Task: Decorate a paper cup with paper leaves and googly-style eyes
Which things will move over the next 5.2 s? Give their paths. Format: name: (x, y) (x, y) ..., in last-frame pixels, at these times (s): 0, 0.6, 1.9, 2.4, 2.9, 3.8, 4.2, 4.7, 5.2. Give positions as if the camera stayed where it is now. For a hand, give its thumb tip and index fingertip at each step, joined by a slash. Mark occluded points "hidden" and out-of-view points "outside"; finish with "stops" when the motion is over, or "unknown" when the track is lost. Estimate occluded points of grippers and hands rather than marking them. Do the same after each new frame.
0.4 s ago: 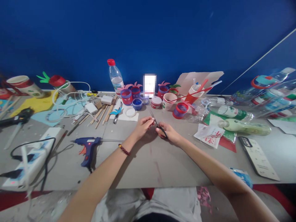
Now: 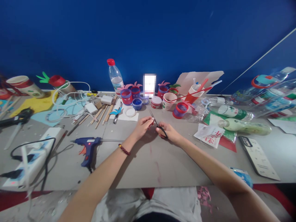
black-handled scissors: (158, 126) (158, 125) (163, 122) (168, 120) (167, 121) (157, 121) (154, 120) (160, 114) (176, 104)
small white paper circle: (153, 119) (153, 119) (154, 120) (157, 122) (157, 124) hidden hidden hidden hidden
left hand: (154, 119)/(151, 126) (154, 119)/(151, 126) (156, 120)/(154, 126) (158, 125)/(156, 127) (157, 124)/(155, 131) (151, 124)/(151, 124) (150, 123)/(150, 123) (149, 121)/(149, 121) (165, 135)/(158, 122)
right hand: (154, 129)/(160, 130) (155, 129)/(160, 130) (157, 126)/(161, 126) (158, 125)/(164, 122) (157, 126)/(163, 122) (163, 121)/(160, 117) (161, 121)/(158, 117) (159, 117)/(162, 115) (165, 107)/(174, 107)

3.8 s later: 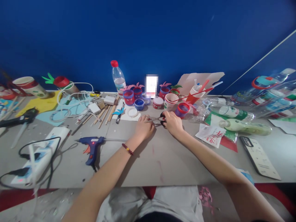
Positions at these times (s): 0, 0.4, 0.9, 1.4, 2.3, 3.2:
black-handled scissors: (159, 121) (156, 120) (162, 114) (178, 104) (217, 100) (225, 106)
left hand: (153, 124)/(152, 124) (152, 123)/(152, 123) (152, 121)/(151, 121) (167, 135)/(160, 122) (190, 147)/(186, 129) (246, 217)/(245, 195)
right hand: (164, 121)/(162, 117) (163, 121)/(160, 117) (161, 117)/(163, 115) (168, 108)/(177, 107) (197, 103)/(206, 103) (202, 112)/(214, 110)

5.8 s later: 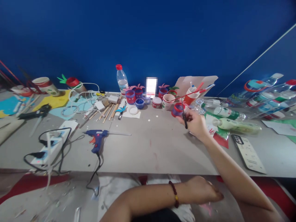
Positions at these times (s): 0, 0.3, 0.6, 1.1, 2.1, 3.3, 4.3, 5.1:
black-handled scissors: (185, 117) (172, 122) (170, 120) (168, 119) (167, 118) (167, 119) (160, 118) (160, 118)
blue hot glue gun: (98, 137) (98, 137) (98, 137) (98, 137) (98, 137) (98, 137) (98, 136) (91, 136)
right hand: (177, 118)/(186, 120) (169, 122)/(177, 125) (168, 121)/(174, 122) (167, 125)/(173, 124) (169, 122)/(172, 123) (170, 124)/(172, 123) (91, 144)/(104, 150) (86, 147)/(94, 151)

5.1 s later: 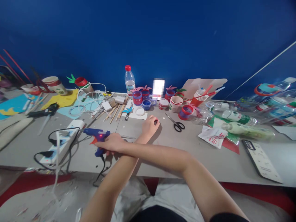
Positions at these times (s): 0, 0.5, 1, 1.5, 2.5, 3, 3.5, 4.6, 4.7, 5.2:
blue hot glue gun: (99, 136) (92, 100) (169, 107) (183, 122) (188, 123) (178, 127) stops
small white paper circle: hidden hidden (154, 118) (158, 114) (155, 120) (158, 122) stops
left hand: (158, 121)/(158, 122) (160, 122)/(160, 124) (156, 117)/(156, 119) (158, 113)/(157, 116) (156, 119)/(154, 121) stops
right hand: (95, 147)/(103, 151) (86, 113)/(103, 118) (161, 111)/(166, 118) (180, 128)/(180, 131) (186, 128)/(182, 127) (176, 130)/(175, 135) stops

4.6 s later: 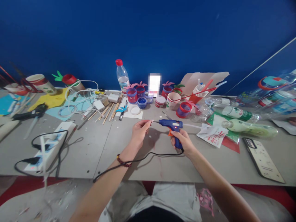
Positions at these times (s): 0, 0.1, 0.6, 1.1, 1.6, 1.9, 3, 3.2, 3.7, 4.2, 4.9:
right hand: (171, 130)/(172, 136) (171, 130)/(172, 135) (170, 130)/(172, 136) (170, 131)/(171, 135) (179, 127)/(171, 133) (175, 129)/(171, 134) stops

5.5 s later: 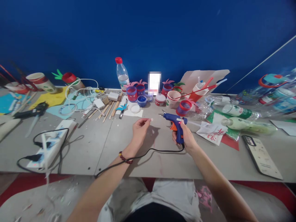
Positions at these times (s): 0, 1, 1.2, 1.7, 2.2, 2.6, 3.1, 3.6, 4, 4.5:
blue hot glue gun: (177, 123) (179, 140) (173, 141) stops
red paper cup with purple band: (184, 108) (184, 108) (184, 108) (184, 108) (181, 114) (167, 122) (165, 127) stops
small white paper circle: (152, 120) (152, 119) (151, 119) (151, 120) (152, 120) (156, 124) (160, 126) stops
left hand: (152, 119)/(150, 121) (151, 120)/(151, 122) (151, 120)/(150, 122) (151, 120)/(152, 122) (152, 120)/(152, 123) (154, 126)/(156, 125) (157, 131)/(160, 128) (158, 131)/(161, 129) (159, 130)/(161, 129) (158, 129)/(159, 125)
right hand: (180, 120)/(171, 129) (182, 139)/(185, 150) (178, 138)/(181, 150) (188, 111)/(188, 109) (185, 111)/(184, 113) (176, 116)/(174, 118) (171, 121)/(170, 124) stops

